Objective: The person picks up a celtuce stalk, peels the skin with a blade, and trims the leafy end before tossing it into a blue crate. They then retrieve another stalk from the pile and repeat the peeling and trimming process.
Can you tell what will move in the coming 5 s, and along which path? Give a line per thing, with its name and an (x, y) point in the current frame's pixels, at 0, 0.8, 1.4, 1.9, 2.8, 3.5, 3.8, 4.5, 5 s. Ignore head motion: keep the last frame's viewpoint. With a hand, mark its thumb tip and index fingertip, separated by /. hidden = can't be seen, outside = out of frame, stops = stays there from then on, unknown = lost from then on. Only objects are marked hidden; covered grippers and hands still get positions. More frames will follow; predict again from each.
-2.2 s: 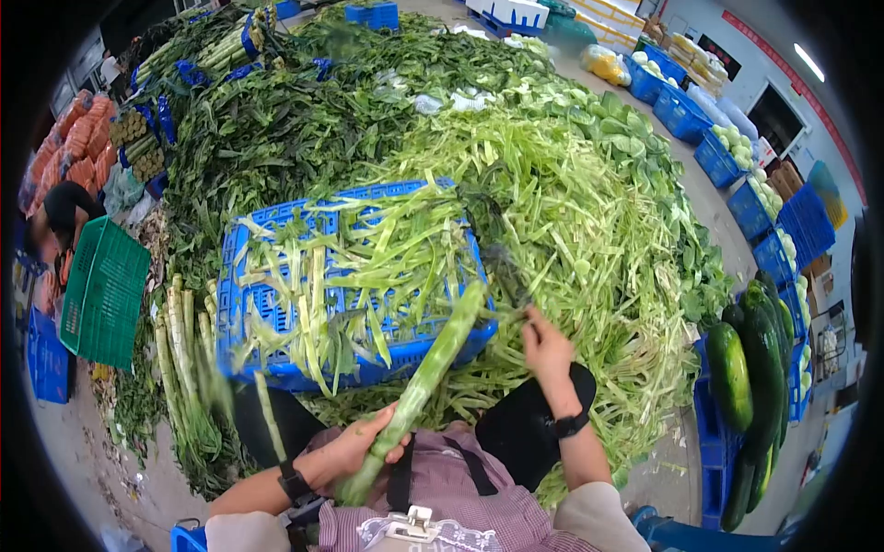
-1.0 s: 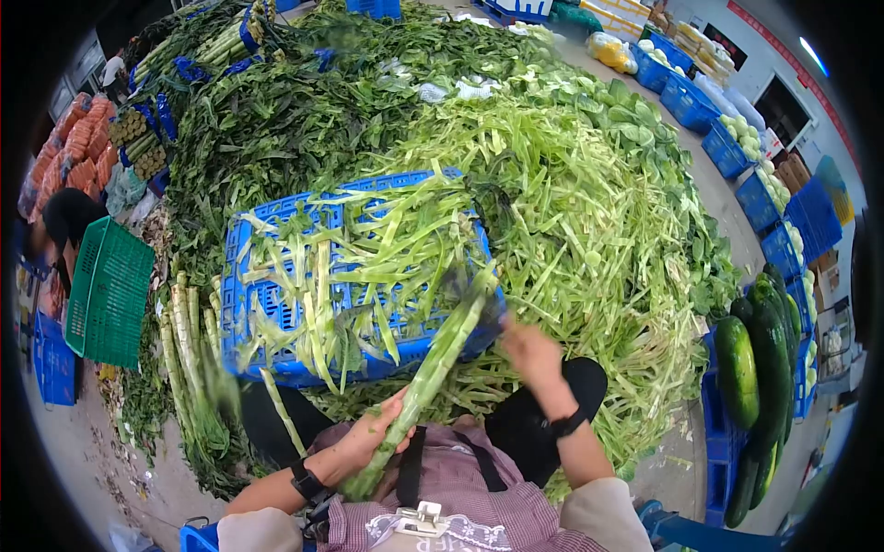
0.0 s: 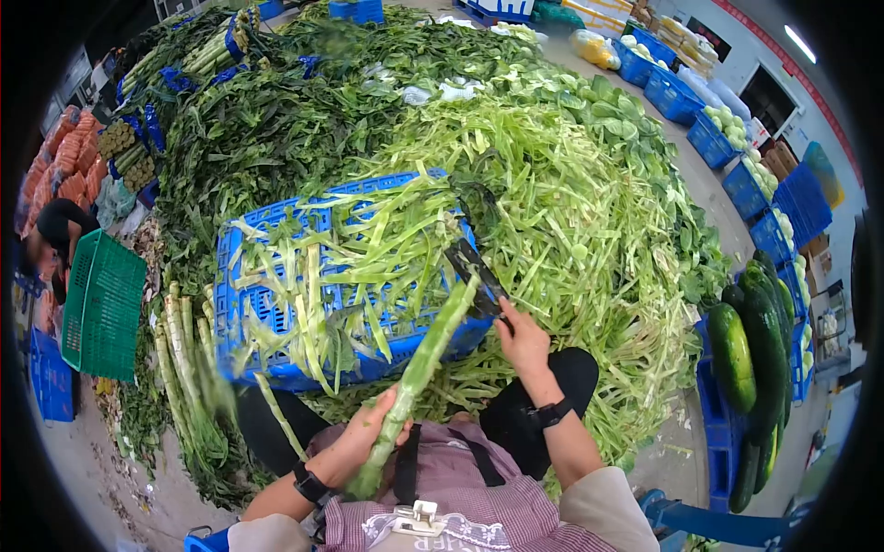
celtuce stalk: (418, 375) (418, 378) (410, 370) (400, 376) (393, 380) (348, 293) (378, 285) (412, 357) (410, 338)
black peeling knife: (475, 276) (520, 269) (499, 275) (472, 286) (468, 302) (504, 295) (530, 304) (436, 305) (472, 257)
left hand: (391, 391)/(410, 389) (385, 397)/(407, 409) (374, 387)/(394, 403) (367, 396)/(386, 412) (364, 414)/(373, 400) (299, 307)/(305, 294) (316, 324)/(314, 295) (398, 408)/(405, 382) (403, 410)/(397, 384)
right hand: (497, 327)/(502, 305) (523, 315)/(527, 298) (512, 329)/(517, 310) (505, 329)/(510, 309) (492, 338)/(501, 345) (515, 343)/(519, 350) (535, 345)/(538, 346) (463, 352)/(463, 322) (488, 307)/(493, 281)

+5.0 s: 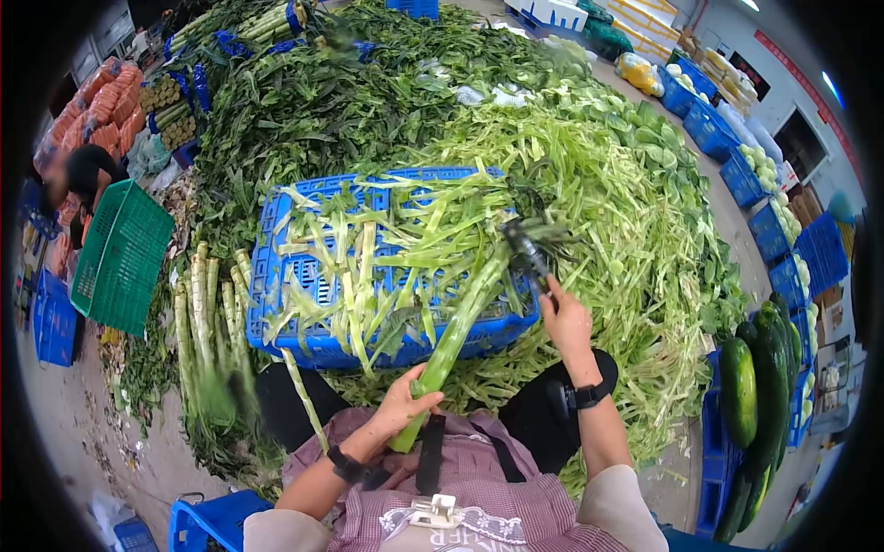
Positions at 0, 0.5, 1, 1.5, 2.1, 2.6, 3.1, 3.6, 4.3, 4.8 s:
celtuce stalk: (460, 324) (455, 325) (452, 344) (463, 344) (457, 345) (460, 339) (465, 334) (459, 332) (468, 336) (465, 339)
black peeling knife: (528, 255) (499, 260) (490, 277) (437, 360) (473, 306) (522, 258) (509, 267) (454, 316) (472, 303) (443, 356)
left hand: (444, 395)/(439, 369) (440, 384)/(427, 367) (434, 389)/(441, 379) (442, 393)/(447, 387) (443, 389)/(441, 364) (448, 390)/(439, 353) (445, 390)/(435, 364) (438, 384)/(423, 370) (455, 389)/(446, 382) (448, 390)/(451, 372)
right hand: (536, 305)/(543, 280) (520, 300)/(524, 278) (516, 316)/(516, 291) (491, 369)/(484, 345) (514, 342)/(514, 318) (532, 306)/(535, 289) (528, 311)/(531, 289) (499, 346)/(494, 322) (510, 336)/(510, 312) (494, 375)/(487, 350)

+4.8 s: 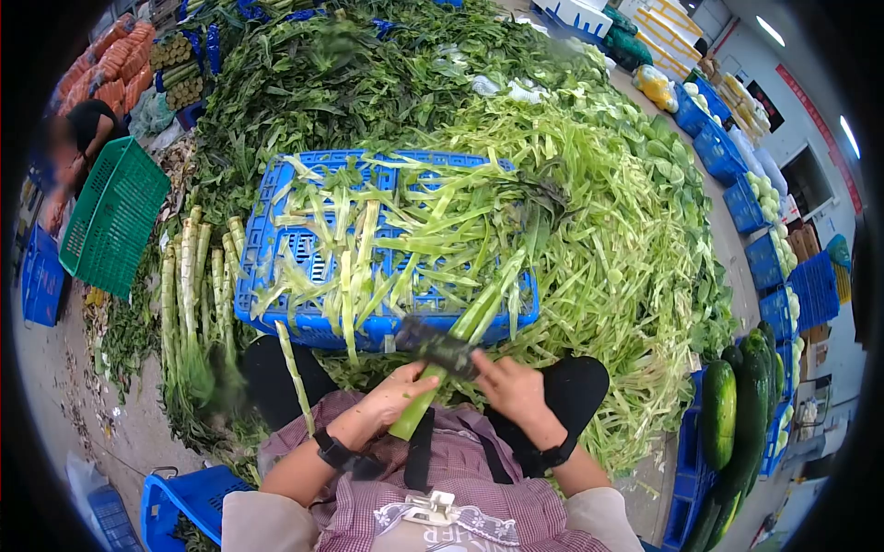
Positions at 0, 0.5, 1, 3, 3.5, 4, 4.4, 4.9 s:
celtuce stalk: (461, 333) (466, 335) (476, 317) hidden hidden outside hidden hidden
black peeling knife: (438, 348) (520, 276) (592, 251) hidden hidden (413, 285) (414, 297) (400, 300)
celtuce stalk: hidden hidden hidden hidden hidden hidden (234, 288) (192, 309)
right hand: (488, 373)/(484, 347) (525, 322)/(529, 303) (581, 283)/(581, 274) unknown

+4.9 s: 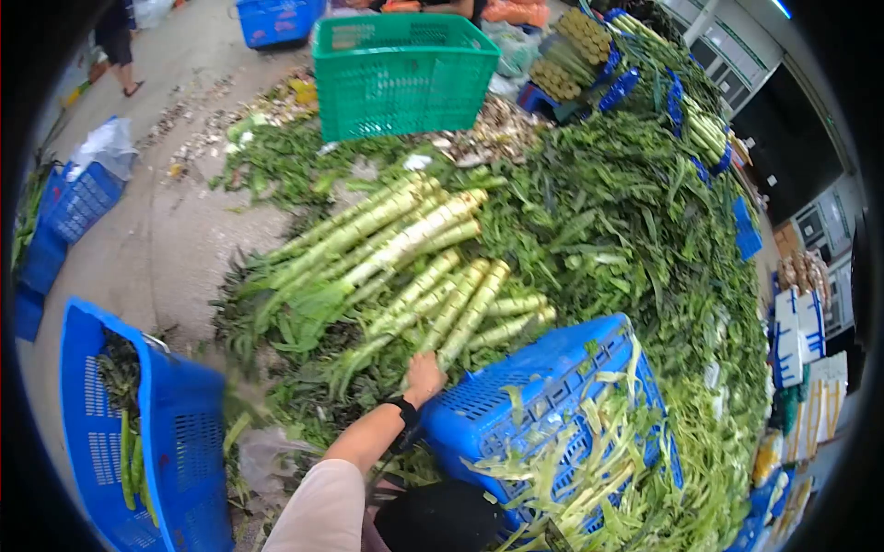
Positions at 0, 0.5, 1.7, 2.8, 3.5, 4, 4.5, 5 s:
black peeling knife: (559, 537) (554, 534) outside outside outside outside outside outside
celtuce stalk: (414, 339) (338, 325) outside outside outside outside outside outside

